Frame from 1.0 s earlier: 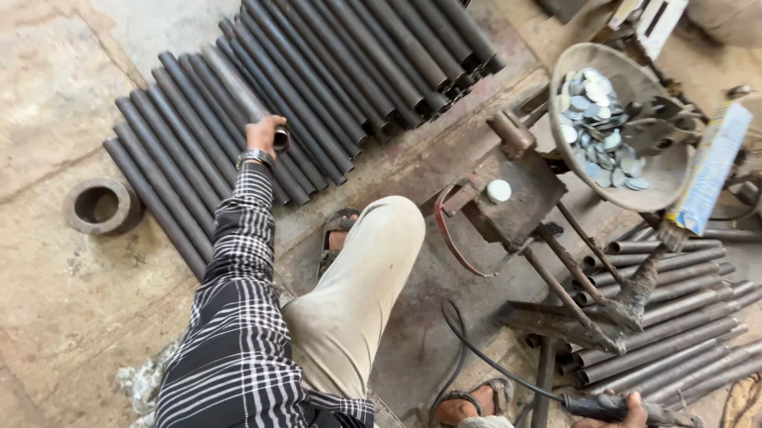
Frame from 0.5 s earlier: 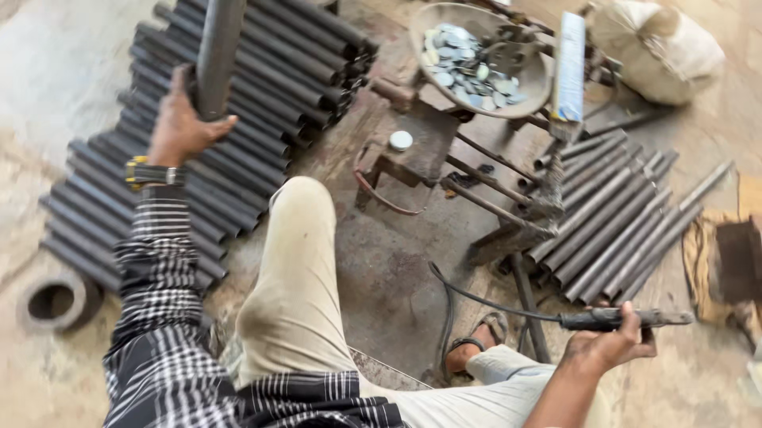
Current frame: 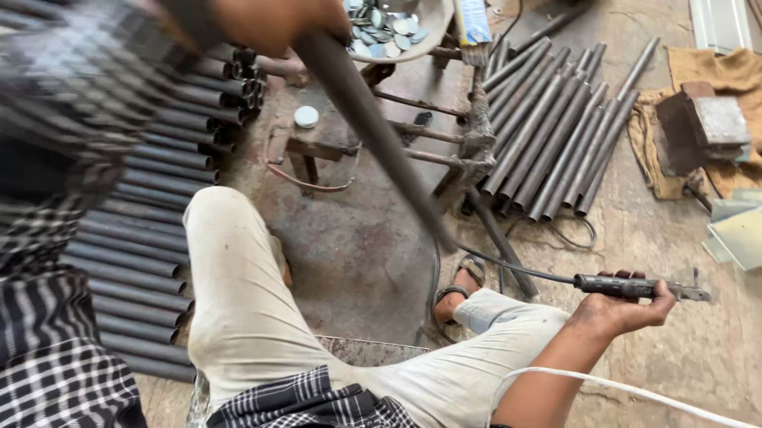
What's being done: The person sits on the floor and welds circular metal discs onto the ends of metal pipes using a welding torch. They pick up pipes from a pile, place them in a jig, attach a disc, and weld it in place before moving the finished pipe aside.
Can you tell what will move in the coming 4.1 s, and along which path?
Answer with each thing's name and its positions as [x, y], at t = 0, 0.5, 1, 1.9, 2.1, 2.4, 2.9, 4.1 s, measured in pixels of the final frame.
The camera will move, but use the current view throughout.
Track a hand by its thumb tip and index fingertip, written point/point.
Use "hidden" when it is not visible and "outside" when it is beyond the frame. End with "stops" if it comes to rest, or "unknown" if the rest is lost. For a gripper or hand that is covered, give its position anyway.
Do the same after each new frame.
dark steel pipe: [369, 128] [376, 181] [373, 165] stops
small round metal disc: [306, 115] [306, 115] [306, 115] [296, 108] [300, 88] [342, 75] [377, 92] [382, 93]
black welding torch with cable: [641, 288] [636, 269] [559, 214] [426, 148] [425, 145] [418, 145] [416, 144] [403, 129]
left hand: [286, 37]/[308, 26] [387, 134]/[383, 134] [386, 103]/[417, 82] [297, 117]/[295, 88] [307, 103]/[303, 69] [354, 82]/[339, 51] [380, 100]/[369, 85] [380, 101]/[373, 89]
right hand: [665, 286]/[653, 285] [655, 266]/[645, 261] [557, 207]/[589, 204] [414, 145]/[440, 136] [412, 141]/[440, 131] [407, 140]/[436, 127] [403, 141]/[433, 127] [374, 144]/[414, 125]

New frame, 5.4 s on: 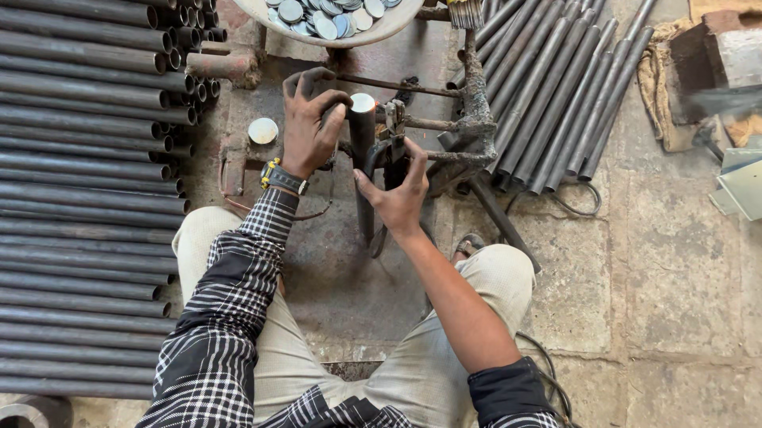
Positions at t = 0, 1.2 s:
black welding torch with cable: [393, 145] [414, 145]
left hand: [343, 110]/[347, 103] [359, 178]/[358, 172]
right hand: [356, 170]/[403, 139] [384, 155]/[430, 132]

